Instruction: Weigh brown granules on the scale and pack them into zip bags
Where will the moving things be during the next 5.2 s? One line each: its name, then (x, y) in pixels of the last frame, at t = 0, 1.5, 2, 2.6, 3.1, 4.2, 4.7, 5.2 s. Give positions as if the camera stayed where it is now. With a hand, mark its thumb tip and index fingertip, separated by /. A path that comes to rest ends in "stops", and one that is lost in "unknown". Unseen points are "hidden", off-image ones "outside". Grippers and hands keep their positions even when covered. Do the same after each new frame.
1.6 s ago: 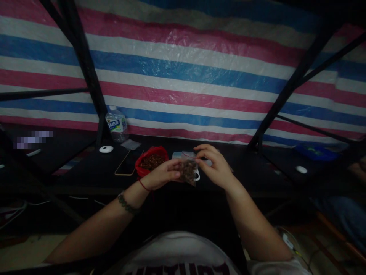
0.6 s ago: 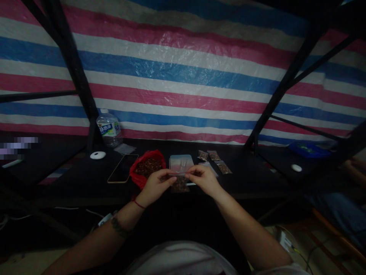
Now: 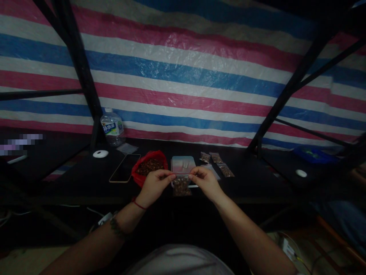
filled clear zip bag of brown granules: (182, 185) (184, 196) (182, 187) (215, 155) (220, 166) stops
small clear measuring cup: (185, 164) (185, 164) (185, 164) (185, 164) (185, 164) (185, 164) (163, 165) (155, 170)
red plastic bag of granules: (149, 167) (149, 167) (149, 167) (149, 167) (149, 167) (152, 172) (152, 173) (150, 176)
left hand: (175, 176)/(175, 176) (179, 186)/(179, 188) (174, 179)/(175, 181) (173, 173)/(170, 165) (171, 172)/(171, 168) (161, 174)/(162, 171) (154, 179)/(151, 172) (154, 177)/(155, 174)
right hand: (188, 176)/(190, 177) (181, 185)/(181, 187) (184, 179)/(185, 181) (216, 156)/(216, 153) (223, 164)/(225, 158) (186, 165)/(184, 157) (165, 168)/(162, 167) (155, 175)/(153, 174)

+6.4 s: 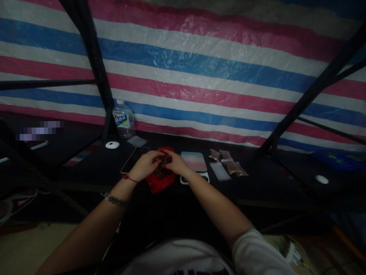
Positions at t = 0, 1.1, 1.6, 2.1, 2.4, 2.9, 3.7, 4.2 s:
small clear measuring cup: (165, 160) (166, 159) (195, 156) stops
small clear zip bag: (220, 171) (220, 171) (220, 171) (215, 167) (215, 167) (221, 157) (196, 179) (193, 187)
left hand: (159, 160)/(166, 156) (158, 158)/(163, 154) (160, 159)/(166, 157) (167, 163)/(171, 161) (170, 166)/(173, 164) (172, 165)/(175, 163) (189, 182)/(186, 184) (193, 189)/(190, 193)
right hand: (162, 167)/(160, 151) (165, 166)/(163, 155) (193, 159)/(195, 149) (216, 171)/(217, 172) (216, 171)/(217, 173) (227, 160)/(224, 160) (201, 172)/(203, 170) (190, 192)/(186, 194)

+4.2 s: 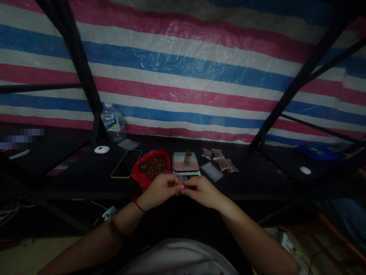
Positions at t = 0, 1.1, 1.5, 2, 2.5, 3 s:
small clear measuring cup: (188, 158) (188, 158) (188, 158) (190, 157) (183, 160) (175, 166)
small clear zip bag: (182, 186) (180, 185) (176, 186) (166, 170) (165, 170) (163, 170)
left hand: (184, 187)/(182, 192) (185, 193)/(185, 182) (182, 195)/(182, 175) (175, 175)/(171, 164) stops
right hand: (181, 191)/(178, 193) (183, 188)/(179, 185) (183, 181)/(180, 179) (187, 160)/(192, 148) (179, 167)/(183, 153) (176, 173)/(174, 164)

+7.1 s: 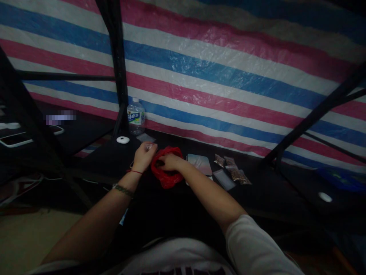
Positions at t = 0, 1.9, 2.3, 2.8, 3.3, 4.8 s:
small clear measuring cup: (198, 161) (198, 161) (198, 161) (198, 161) (198, 161) (187, 157)
red plastic bag of granules: (167, 167) (168, 159) (169, 158) (171, 166) stops
small clear zip bag: (149, 147) hidden (152, 153) (157, 155) (157, 152) (169, 161)
right hand: (159, 168)/(157, 163) (181, 164)/(177, 166) (182, 161)/(177, 163) (172, 177)/(173, 178) (170, 167)/(165, 165) (183, 163)/(182, 150)

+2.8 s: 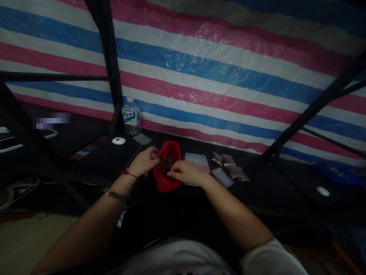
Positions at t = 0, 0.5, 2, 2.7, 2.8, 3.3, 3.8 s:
small clear measuring cup: (196, 161) (196, 161) (184, 156) (170, 161) (170, 163) (169, 161) (172, 162)
small clear zip bag: (154, 155) (153, 152) (166, 161) (163, 162) (163, 162) (161, 162) hidden
left hand: (159, 159)/(159, 153) (160, 155)/(157, 148) (166, 165)/(169, 161) (165, 171)/(166, 168) (165, 169)/(166, 168) (166, 165)/(167, 162) unknown
right hand: (169, 177)/(170, 178) (167, 167)/(162, 165) (180, 162)/(179, 149) (176, 162)/(174, 163) (173, 164)/(172, 165) (168, 167)/(166, 163) (176, 165)/(172, 162)

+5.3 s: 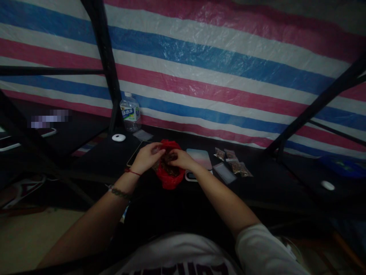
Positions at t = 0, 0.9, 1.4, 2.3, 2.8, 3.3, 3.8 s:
small clear measuring cup: (171, 157) (177, 155) (199, 157) stops
small clear zip bag: (156, 150) (156, 150) (172, 162) (203, 198) (205, 214) (191, 225) (183, 175)
left hand: (164, 151)/(163, 145) (168, 151)/(161, 140) (186, 167)/(179, 148) (204, 216)/(209, 188) (208, 229)/(207, 217) (192, 227)/(201, 242) (188, 188)/(190, 168)
right hand: (169, 164)/(168, 156) (176, 161)/(175, 154) (201, 159)/(202, 151) (214, 200)/(202, 197) (216, 226)/(207, 225) (199, 233)/(192, 234) (203, 163)/(207, 152)

